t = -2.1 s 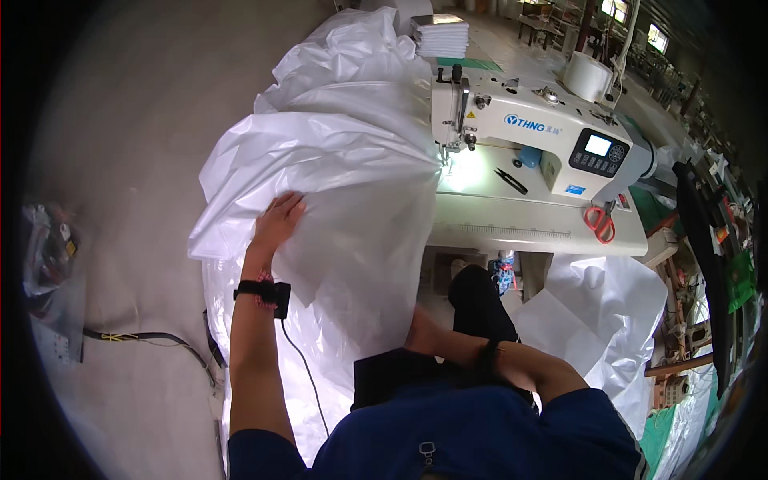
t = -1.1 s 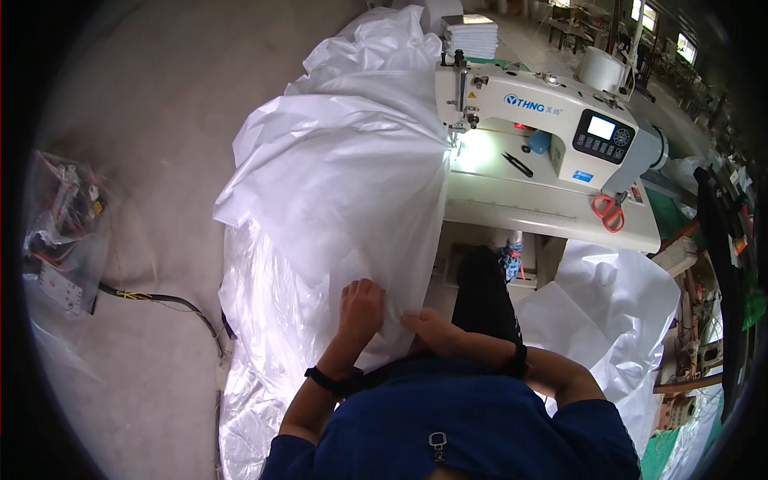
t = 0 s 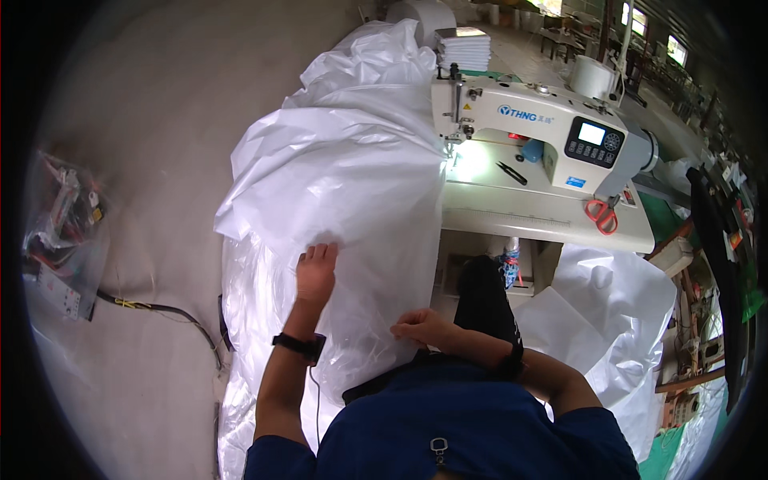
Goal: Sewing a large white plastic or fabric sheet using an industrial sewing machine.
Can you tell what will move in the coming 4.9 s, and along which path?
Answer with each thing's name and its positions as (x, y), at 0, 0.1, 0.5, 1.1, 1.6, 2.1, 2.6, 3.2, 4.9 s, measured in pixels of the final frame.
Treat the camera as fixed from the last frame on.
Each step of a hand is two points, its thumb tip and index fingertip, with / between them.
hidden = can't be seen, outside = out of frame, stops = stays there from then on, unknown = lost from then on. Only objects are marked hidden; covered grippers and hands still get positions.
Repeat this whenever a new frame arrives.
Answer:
large white plastic sheet: (336, 228) (343, 220) (342, 228) (341, 239) (335, 243) (330, 243) (341, 214) (346, 217) (359, 183)
left hand: (328, 261)/(335, 244) (325, 259)/(333, 252) (379, 310)/(374, 312) (384, 302)/(374, 302) (397, 319)/(387, 317) (380, 314)/(380, 315) (374, 321)/(370, 326) (419, 350)/(401, 351) (378, 224)/(371, 195)
right hand: (394, 329)/(396, 337) (395, 327)/(397, 333) (379, 330)/(376, 329) (354, 352)/(350, 341) (384, 346)/(395, 350) (358, 376)/(370, 375) (358, 298)/(358, 292) (443, 206)/(455, 188) (447, 233)/(455, 207)

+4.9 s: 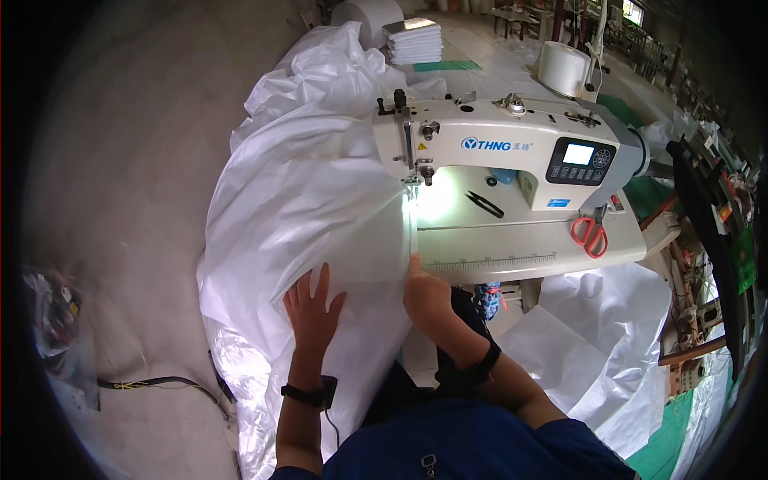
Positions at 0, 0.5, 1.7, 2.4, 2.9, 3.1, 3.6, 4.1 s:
large white plastic sheet: (310, 252) (309, 236) (313, 227) (294, 258) (307, 266) (323, 275) (287, 272) (301, 267)
left hand: (340, 294)/(324, 267) (339, 250)/(330, 222) (275, 220)/(272, 193) (310, 243)/(291, 254) (248, 292)/(241, 295) (219, 306)/(195, 316) (139, 318)/(140, 315) (275, 304)/(261, 284)
right hand: (416, 286)/(421, 254) (416, 240)/(419, 223) (414, 220)/(414, 217) (330, 290)/(307, 285) (395, 366)/(389, 375) (494, 337)/(492, 341) (443, 351)/(440, 359) (364, 335)/(362, 340)

